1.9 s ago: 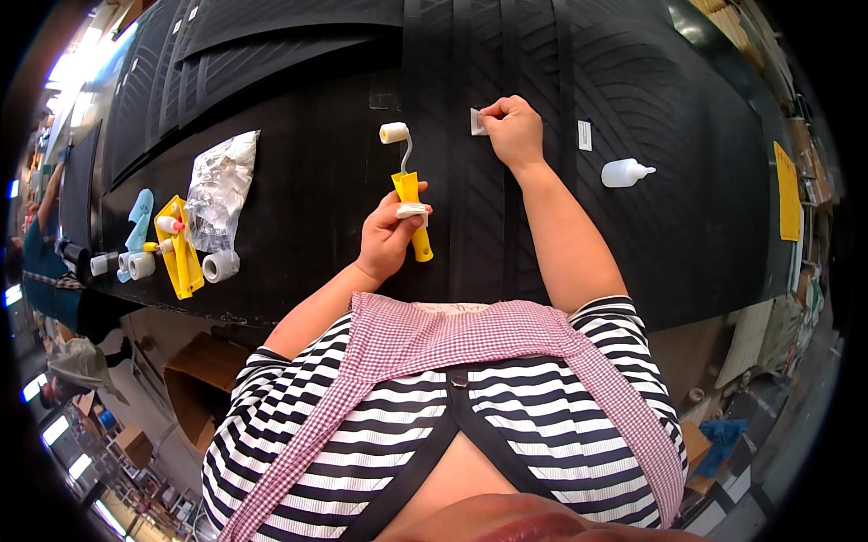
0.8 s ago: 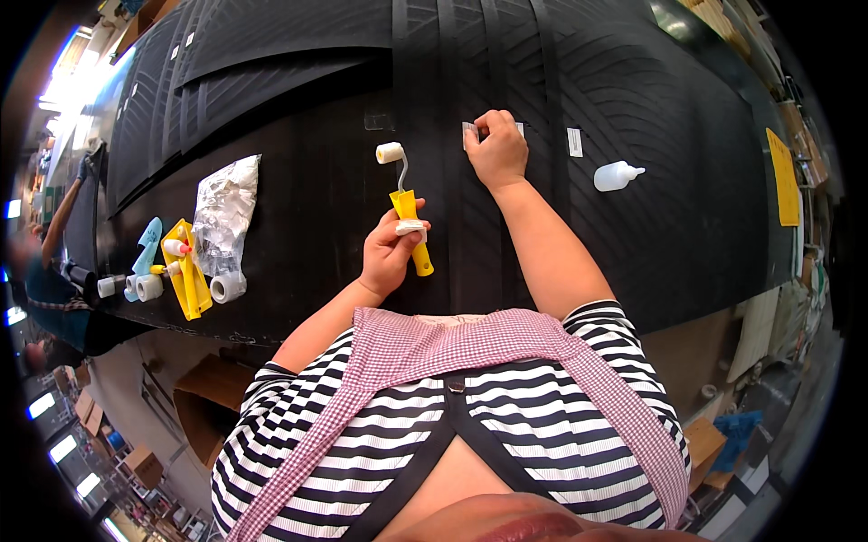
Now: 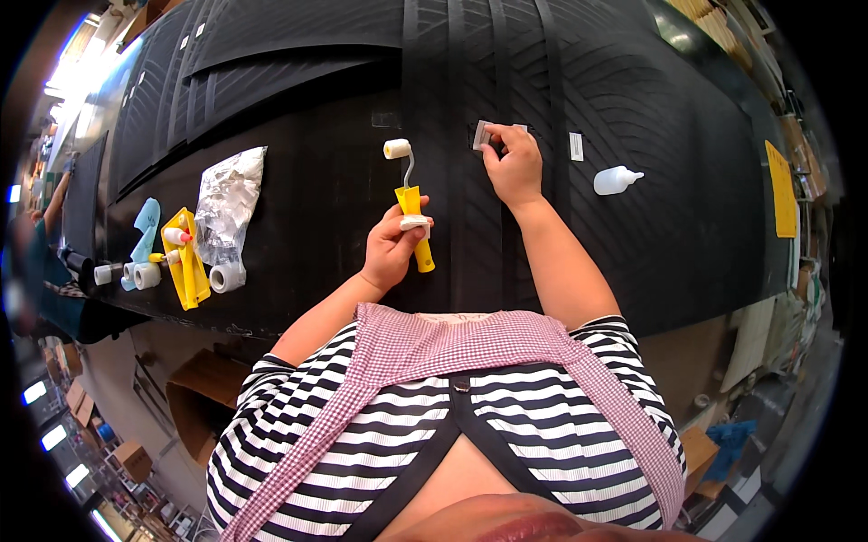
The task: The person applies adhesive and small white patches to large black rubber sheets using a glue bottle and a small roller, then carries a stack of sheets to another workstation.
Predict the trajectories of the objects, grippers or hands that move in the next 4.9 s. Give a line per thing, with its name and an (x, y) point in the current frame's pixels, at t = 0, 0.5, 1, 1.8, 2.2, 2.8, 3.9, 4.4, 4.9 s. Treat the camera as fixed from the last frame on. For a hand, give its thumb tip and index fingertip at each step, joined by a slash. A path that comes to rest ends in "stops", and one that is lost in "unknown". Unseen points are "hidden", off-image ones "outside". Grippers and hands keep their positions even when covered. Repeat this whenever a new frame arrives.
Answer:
small roller with yellow handle: (408, 201) (408, 201) (408, 201) (407, 200) (406, 200) (455, 186) (484, 151) (490, 176) (485, 189)
bunch of white labels: (415, 224) (415, 224) (415, 224) (413, 220) (414, 222) (456, 207) (450, 218) stops
left hand: (424, 230)/(432, 223) (424, 230)/(431, 223) (425, 230)/(431, 224) (423, 228)/(431, 222) (422, 228)/(430, 222) (463, 210)/(477, 209) (454, 225)/(463, 218) stops
right hand: (487, 148)/(489, 130) (485, 142)/(480, 133) (481, 139)/(479, 133) (480, 138)/(479, 120) (478, 141)/(480, 136) (453, 244)/(483, 185) (487, 182)/(489, 143) (491, 210)/(494, 171) (484, 224)/(490, 186)

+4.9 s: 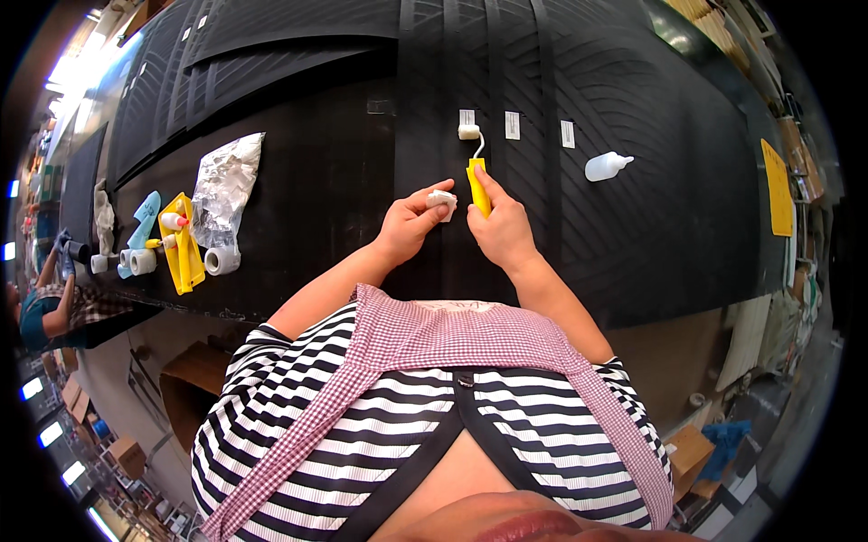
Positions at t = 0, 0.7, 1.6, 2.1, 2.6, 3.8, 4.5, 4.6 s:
small roller with yellow handle: (477, 173) (493, 194) (357, 190) stops
white glue bottle: (606, 167) (606, 167) (605, 155) (462, 112) (441, 111) (448, 120) (466, 114) (466, 113)
bunch of white labels: (442, 202) (459, 221) (374, 216) (380, 219) (383, 224) stops
left hand: (443, 207)/(454, 202) (461, 227)/(471, 226) (381, 219)/(389, 215) (387, 224)/(393, 217) (391, 230)/(395, 221) stops
right hand: (476, 208)/(482, 171) (478, 239)/(503, 203) (589, 149)/(599, 146) (463, 113)/(468, 110) (432, 112)/(447, 111) (436, 121)/(441, 124) (449, 116)/(459, 116) (448, 116)/(459, 117)

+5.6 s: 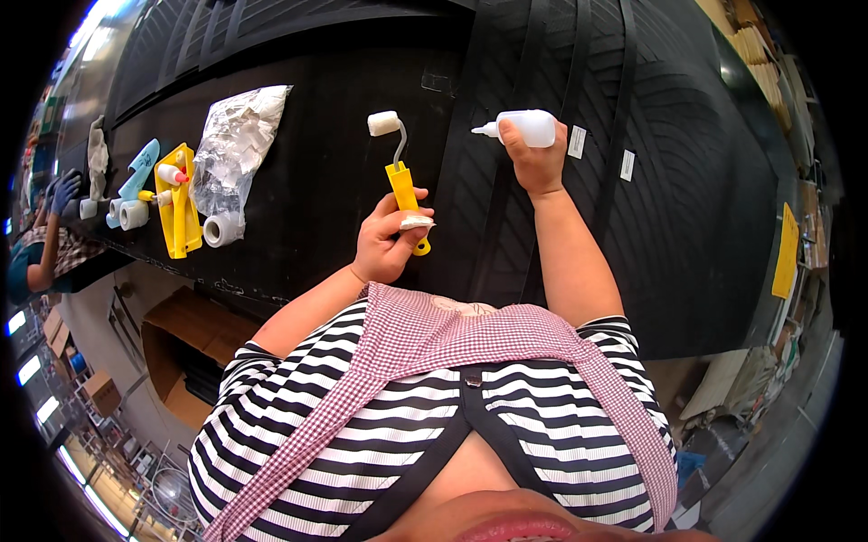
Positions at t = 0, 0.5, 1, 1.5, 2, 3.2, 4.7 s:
small roller with yellow handle: (399, 179) (402, 177) (414, 175) (426, 166) (408, 177) (401, 179) (311, 200)
white glue bottle: (523, 129) (533, 130) (545, 120) (541, 116) (536, 116) (529, 120) (386, 174)
bunch of white labels: (418, 222) (419, 222) (431, 214) (445, 203) (429, 215) (420, 223) (334, 233)
left hand: (426, 231)/(431, 220) (427, 229)/(432, 220) (438, 224)/(445, 215) (447, 211)/(451, 202) (430, 230)/(438, 221) (428, 229)/(432, 219) (344, 236)/(351, 228)
right hand: (503, 124)/(508, 126) (512, 127)/(518, 123) (532, 114)/(531, 109) (530, 109)/(530, 106) (515, 119)/(519, 110) (509, 112)/(514, 116) (398, 149)/(397, 192)

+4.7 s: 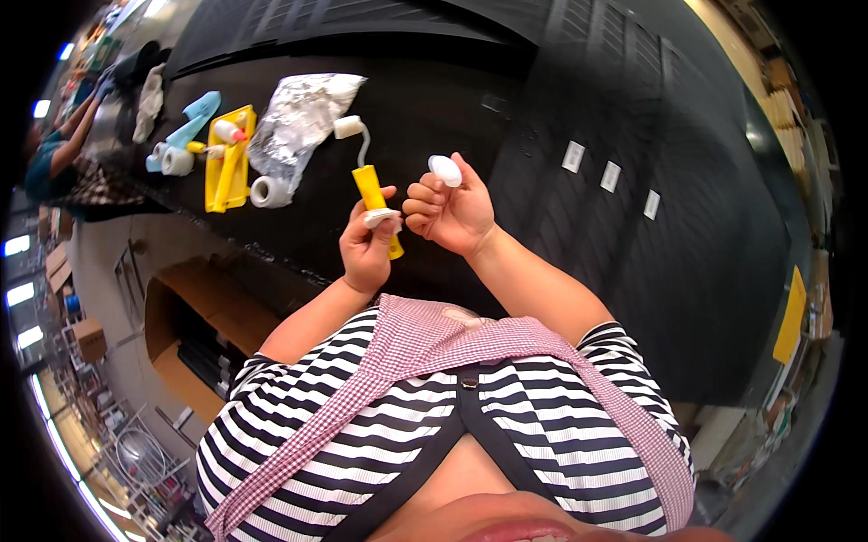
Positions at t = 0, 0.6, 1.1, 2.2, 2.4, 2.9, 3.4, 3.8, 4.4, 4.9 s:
small roller with yellow handle: (368, 183) (331, 218) (352, 227) (355, 238) (355, 237) (358, 233) (360, 228) (361, 225) (349, 218) (356, 215)
white glue bottle: (445, 171) (399, 143) stops
small white label: hidden hidden hidden hidden hidden hidden hidden (383, 234) (542, 185) (524, 154)
bunch of white labels: (382, 218) (353, 248) (372, 250) (375, 255) (377, 255) (371, 253) (378, 248) (372, 245) (366, 241) (373, 247)
left hand: (392, 222)/(398, 216) (365, 247)/(369, 238) (386, 254)/(390, 241) (375, 269)/(389, 246) (377, 267)/(390, 245) (371, 260)/(391, 243) (375, 257)/(393, 238) (378, 252)/(396, 236) (376, 247)/(377, 229) (384, 247)/(385, 238)
right hand: (456, 154)/(450, 190) (419, 132)/(403, 165) (384, 258)/(394, 248) (394, 257)/(397, 253) (397, 254)/(397, 248) (388, 261)/(394, 244) (398, 247)/(400, 243) (397, 242)/(399, 241) (553, 181)/(546, 174) (533, 142)/(536, 140)

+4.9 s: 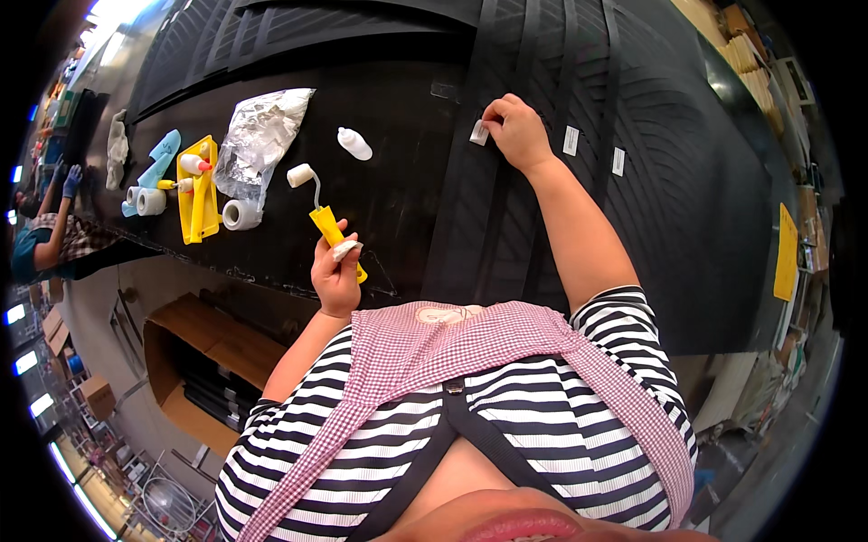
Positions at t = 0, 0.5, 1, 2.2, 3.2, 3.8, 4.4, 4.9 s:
small roller with yellow handle: (324, 221) (325, 222) (324, 222) (484, 174) (488, 140) (484, 168) (478, 183) (483, 172)
bunch of white labels: (346, 249) (346, 252) (346, 252) (444, 204) (448, 211) stops
left hand: (357, 247)/(356, 238) (358, 249)/(356, 239) (358, 250)/(356, 239) (450, 207)/(458, 190) (452, 219)/(461, 213) (451, 219)/(461, 211) stops
right hand: (487, 120)/(490, 118) (485, 114)/(490, 114) (483, 120)/(488, 111) (485, 223)/(489, 182) (493, 177)/(496, 144) (482, 215)/(485, 180) (472, 231)/(477, 196) (480, 218)/(485, 185)

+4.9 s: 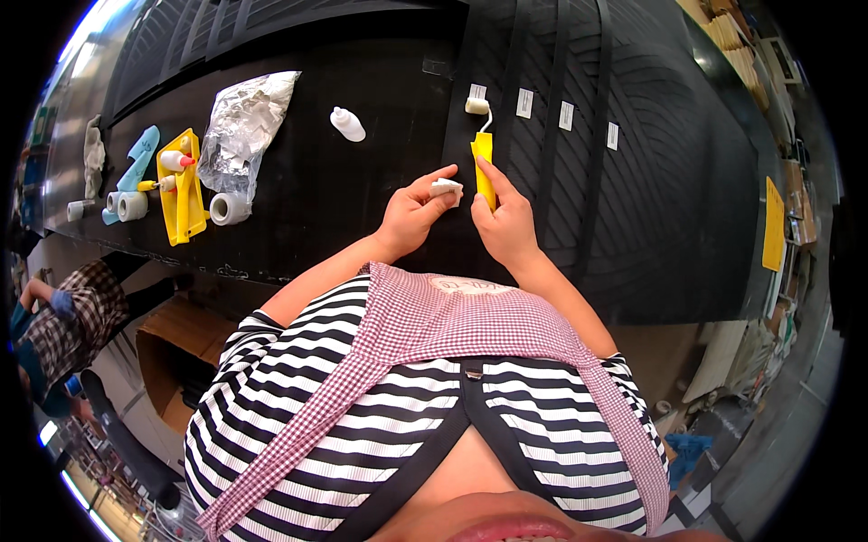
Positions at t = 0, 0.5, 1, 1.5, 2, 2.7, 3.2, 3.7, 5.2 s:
small roller with yellow handle: (483, 149) (487, 128) (481, 150) (485, 149) (442, 191) (342, 193) (336, 196) stops
bunch of white labels: (446, 188) (447, 190) (446, 190) (447, 189) (447, 214) (261, 197) (216, 167) hidden hidden
stack of black rubber sheets: (608, 153) (608, 153) (608, 153) (608, 153) (608, 153) (608, 153) (608, 153) (620, 163) (707, 202)
left hand: (449, 198)/(458, 184) (449, 198)/(459, 187) (449, 196)/(459, 186) (449, 195)/(459, 182) (450, 222)/(461, 219) (266, 203)/(263, 199) (232, 169)/(220, 156) (443, 260)/(430, 232) (681, 309)/(686, 253)
right hand: (481, 195)/(483, 162) (486, 167)/(487, 136) (483, 197)/(484, 161) (487, 195)/(493, 155) (445, 252)/(448, 219) (369, 233)/(376, 204) (479, 235)/(478, 215) (654, 306)/(654, 312) (663, 286)/(640, 300)

